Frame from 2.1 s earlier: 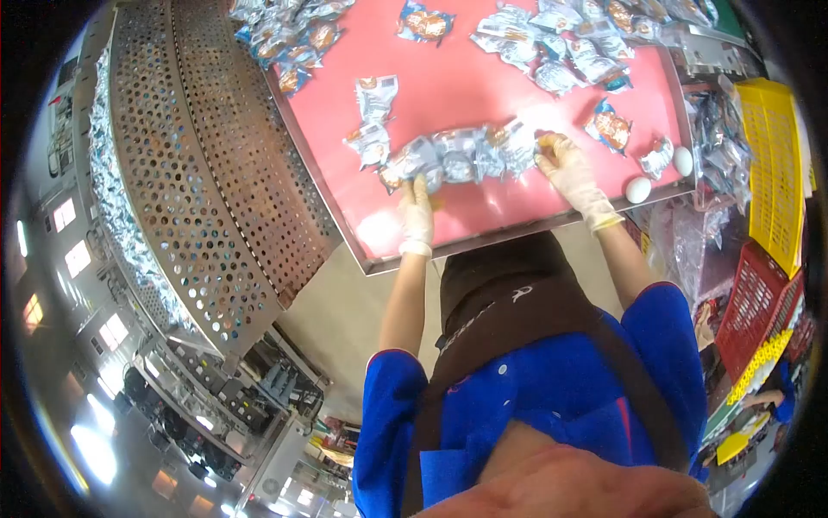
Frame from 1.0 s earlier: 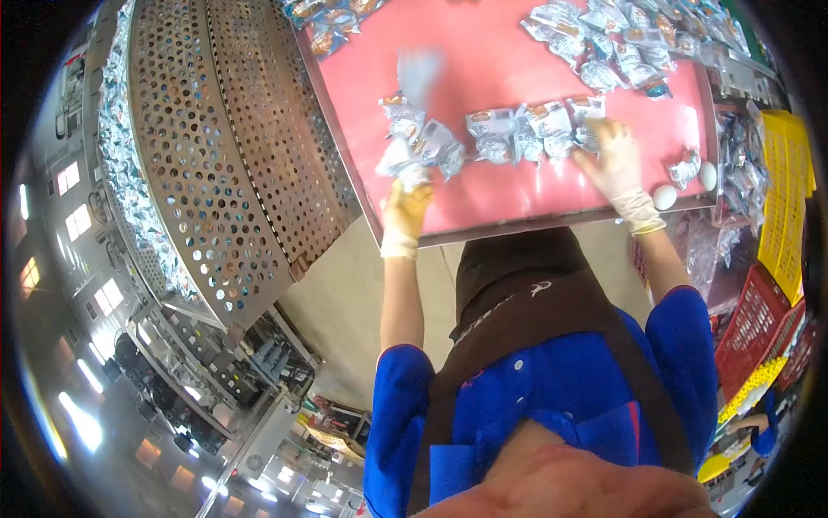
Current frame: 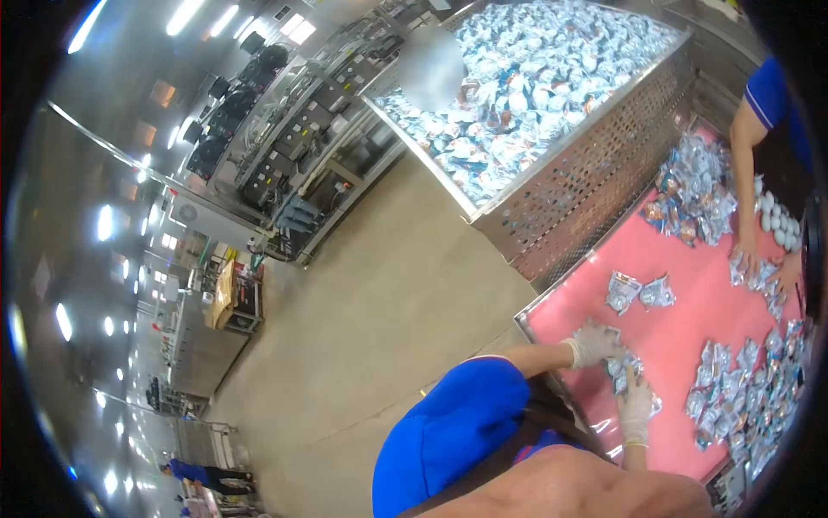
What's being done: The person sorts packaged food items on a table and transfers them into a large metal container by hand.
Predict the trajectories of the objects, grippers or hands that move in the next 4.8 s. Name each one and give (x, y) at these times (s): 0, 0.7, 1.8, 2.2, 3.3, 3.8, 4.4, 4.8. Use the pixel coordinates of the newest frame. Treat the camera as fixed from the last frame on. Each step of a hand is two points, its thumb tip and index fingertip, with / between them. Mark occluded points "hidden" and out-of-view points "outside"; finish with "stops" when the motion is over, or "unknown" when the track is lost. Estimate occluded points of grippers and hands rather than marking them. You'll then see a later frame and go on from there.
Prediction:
bunch of silver food packets: (626, 373) (529, 72) (470, 94) (406, 91) hidden hidden hidden hidden
left hand: (607, 355)/(622, 351) (446, 91)/(446, 61) (440, 91)/(451, 78) (378, 85)/(389, 74) (374, 93)/(389, 97) (398, 110)/(407, 103) (451, 136)/(470, 123) (470, 138)/(483, 126)
right hand: (622, 397)/(635, 365) (522, 104)/(497, 53) (442, 96)/(458, 81) (378, 89)/(395, 82) (371, 93)/(394, 84) (608, 363)/(631, 350) (678, 412)/(682, 401) (661, 367)/(659, 367)

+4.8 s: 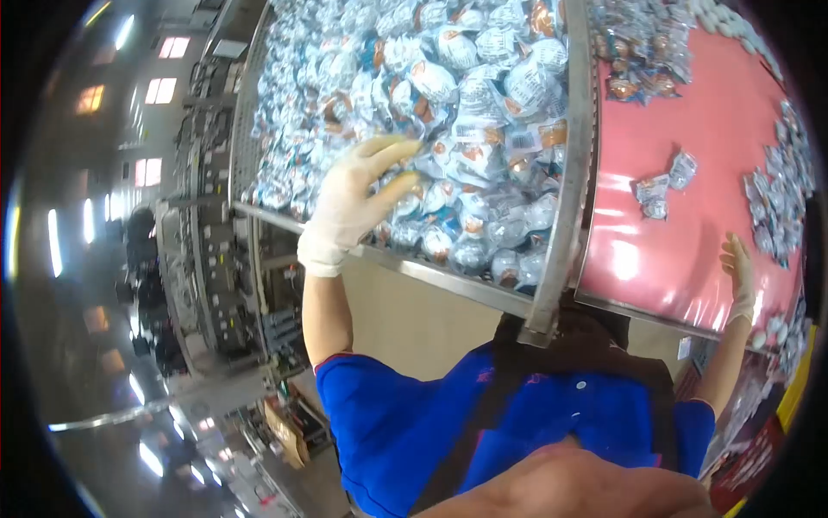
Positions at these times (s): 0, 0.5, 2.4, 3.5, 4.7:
bunch of silver food packets: hidden hidden hidden (714, 257) (720, 283)
left hand: (415, 183)/(417, 149) (770, 320)/(782, 289) (711, 274)/(714, 243) (712, 283)/(716, 259) (670, 283)/(667, 259)

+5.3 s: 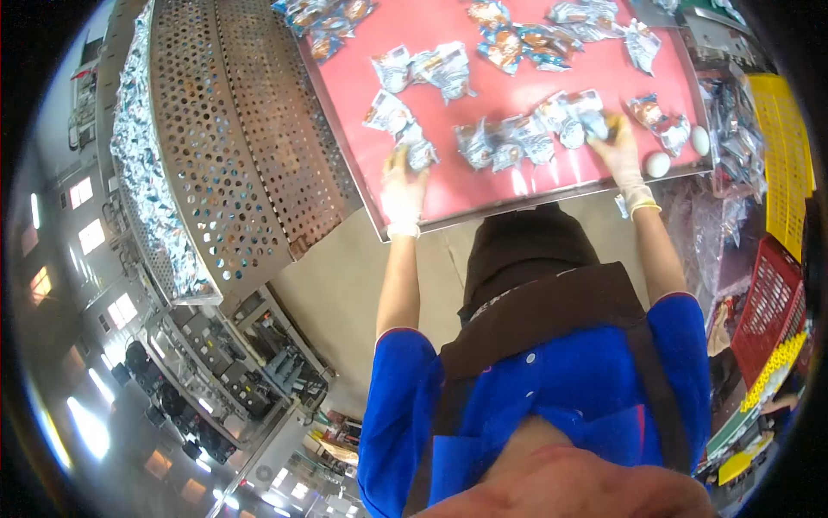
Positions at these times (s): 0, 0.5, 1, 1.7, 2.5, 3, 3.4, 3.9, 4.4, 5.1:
bunch of silver food packets: (530, 133) (513, 139) (518, 148) (419, 139) (152, 252) (152, 274) (176, 267) (182, 271) hidden hidden
left hand: (432, 171)/(412, 144) (459, 173)/(445, 144) (502, 179)/(500, 154) (387, 186)/(390, 157) (154, 279)/(141, 272) (153, 298)/(142, 291) (172, 285)/(167, 275) (181, 288)/(176, 272) (141, 285)/(135, 270) (443, 114)/(445, 82)
right hand: (592, 135)/(607, 117) (567, 167)/(545, 123) (548, 173)/(532, 134) (502, 152)/(441, 117) (154, 279)/(142, 257) (152, 299)/(143, 276) (176, 289)/(175, 268) (182, 297)/(172, 272) (143, 295)/(128, 258) (531, 71)/(528, 45)

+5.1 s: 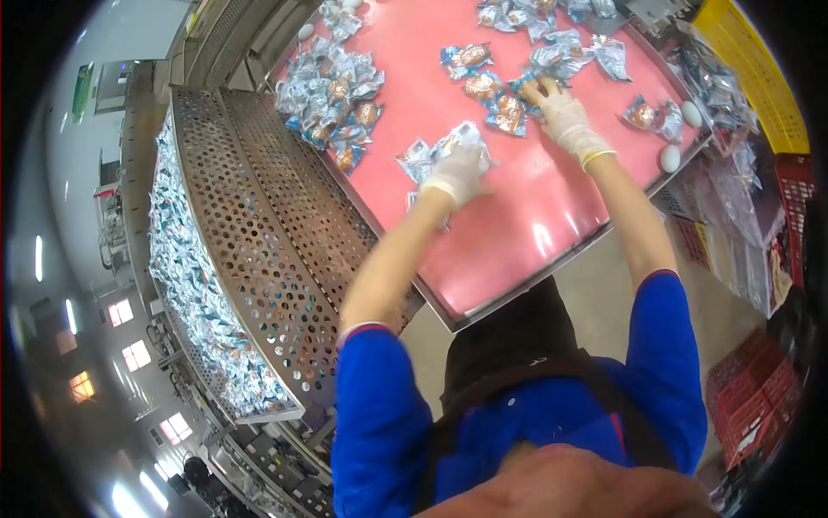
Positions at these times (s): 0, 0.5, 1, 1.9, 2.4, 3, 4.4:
bunch of silver food packets: hidden (512, 195) (512, 195) (512, 195) (510, 197) (505, 203) (208, 399)
left hand: (486, 182)/(477, 152) (517, 228)/(503, 200) (467, 167)/(451, 146) (444, 227)/(430, 213) (516, 243)/(505, 213) (492, 225)/(493, 201) (217, 397)/(205, 389)
right hand: (543, 117)/(532, 93) (536, 192)/(545, 189) (515, 109)/(512, 91) (574, 117)/(568, 93) (551, 216)/(525, 179) (535, 225)/(522, 189) (218, 399)/(216, 383)

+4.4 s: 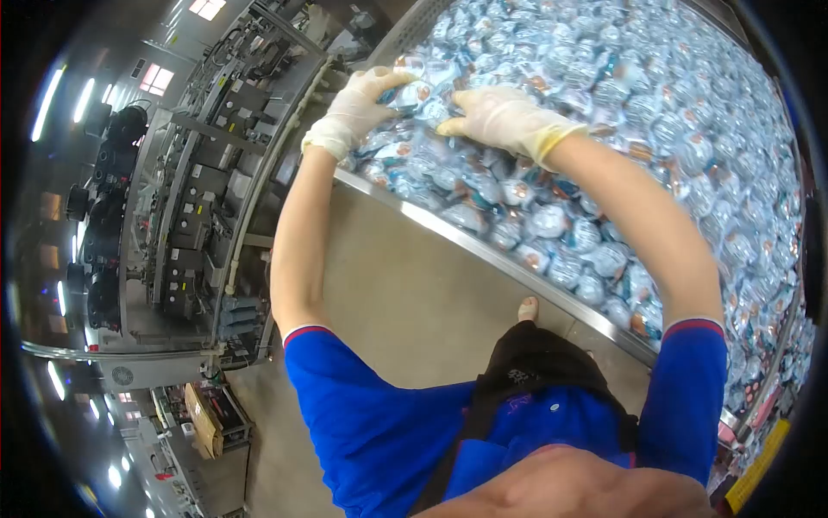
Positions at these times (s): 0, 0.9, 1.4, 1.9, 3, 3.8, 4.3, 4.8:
pile of silver and blue food packets: (798, 339) (798, 339) (798, 339) hidden (766, 367) (780, 368) hidden hidden
left hand: (401, 112)/(416, 79) (402, 125)/(409, 112) (777, 164)/(768, 131) unknown
right hand: (443, 128)/(464, 110) (550, 204)/(552, 152) unknown

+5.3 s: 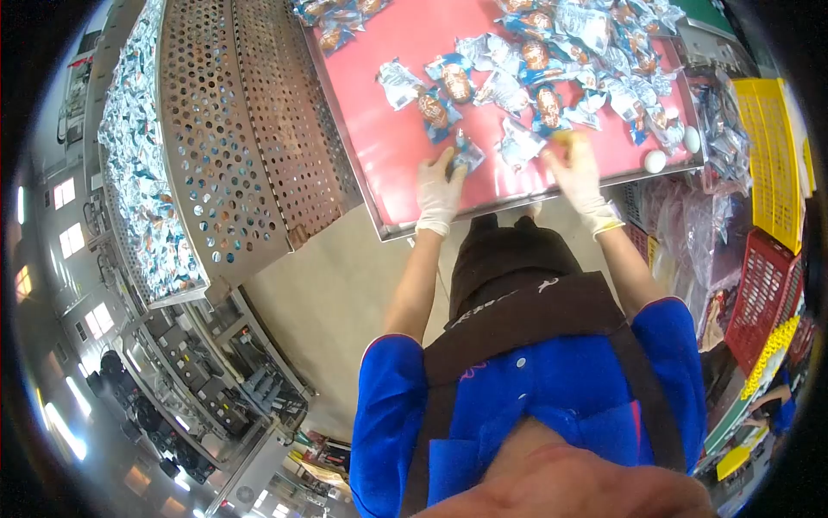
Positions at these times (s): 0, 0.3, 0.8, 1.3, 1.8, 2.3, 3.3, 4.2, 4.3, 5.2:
bunch of silver food packets: hidden (489, 148) (487, 151) (484, 151) (498, 144) (486, 150) (449, 136) (126, 267) (133, 258) hidden
left hand: (459, 169)/(445, 153) (455, 169)/(451, 160) (438, 115)/(415, 93) (463, 176)/(427, 165) (476, 102)/(452, 73) (416, 185)/(412, 178) (430, 167)/(431, 135) (133, 271)/(121, 263) (140, 262)/(131, 250) (134, 256)/(130, 249)
right hand: (540, 156)/(553, 135) (503, 164)/(504, 145) (518, 109)/(504, 93) (516, 151)/(525, 125) (544, 96)/(555, 74) (547, 153)/(538, 121) (516, 156)/(476, 117) (137, 271)/(132, 249) (143, 266)/(141, 247) (121, 263)/(113, 243)

